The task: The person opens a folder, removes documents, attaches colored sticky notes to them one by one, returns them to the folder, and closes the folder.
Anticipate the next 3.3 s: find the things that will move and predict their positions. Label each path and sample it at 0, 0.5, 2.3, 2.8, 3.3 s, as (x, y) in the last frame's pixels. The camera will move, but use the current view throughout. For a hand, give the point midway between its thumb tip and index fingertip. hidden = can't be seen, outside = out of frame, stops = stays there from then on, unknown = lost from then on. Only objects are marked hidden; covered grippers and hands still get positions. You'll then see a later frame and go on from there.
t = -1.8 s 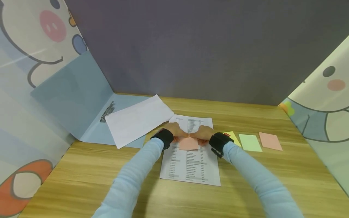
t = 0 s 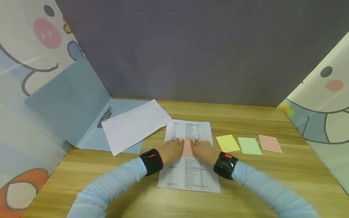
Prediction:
left hand: (182, 147) (179, 147) (97, 127) (102, 128) (99, 127)
right hand: (193, 147) (196, 147) (200, 160) stops

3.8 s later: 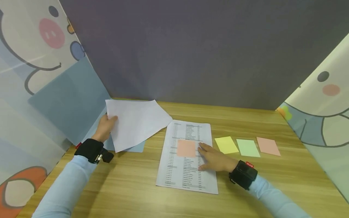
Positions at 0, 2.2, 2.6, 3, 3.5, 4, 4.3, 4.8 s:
white papers with green and yellow sticky notes: (136, 122) (190, 152) (189, 152) (190, 155) (190, 155) (190, 153) stops
left hand: (109, 115) (172, 176) (165, 181) (165, 182) (165, 182) (165, 182) (161, 170) (109, 145)

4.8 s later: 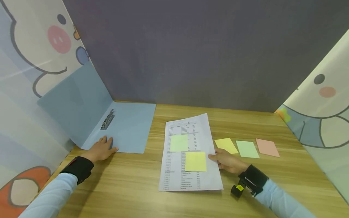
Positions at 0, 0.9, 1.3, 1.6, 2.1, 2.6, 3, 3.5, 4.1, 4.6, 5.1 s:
white papers with green and yellow sticky notes: (191, 153) (192, 146) (191, 146) (193, 142) (193, 138) (189, 146) (190, 147) (191, 147) (189, 148) (187, 151) (187, 154)
blue folder with metal clip: (97, 120) (120, 126) (133, 133) (140, 138) (151, 141) (150, 140) (148, 145) stops
left hand: (111, 146) (138, 156) (151, 173) (159, 183) (172, 194) (160, 187) (149, 183) (152, 183) stops
right hand: (207, 157) (209, 151) (210, 151) (212, 149) (211, 147) (208, 151) (208, 152) (209, 153) (209, 152) (206, 152) (207, 156)

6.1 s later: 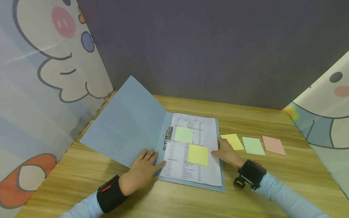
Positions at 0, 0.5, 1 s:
right hand: (215, 148) (214, 149) (206, 140)

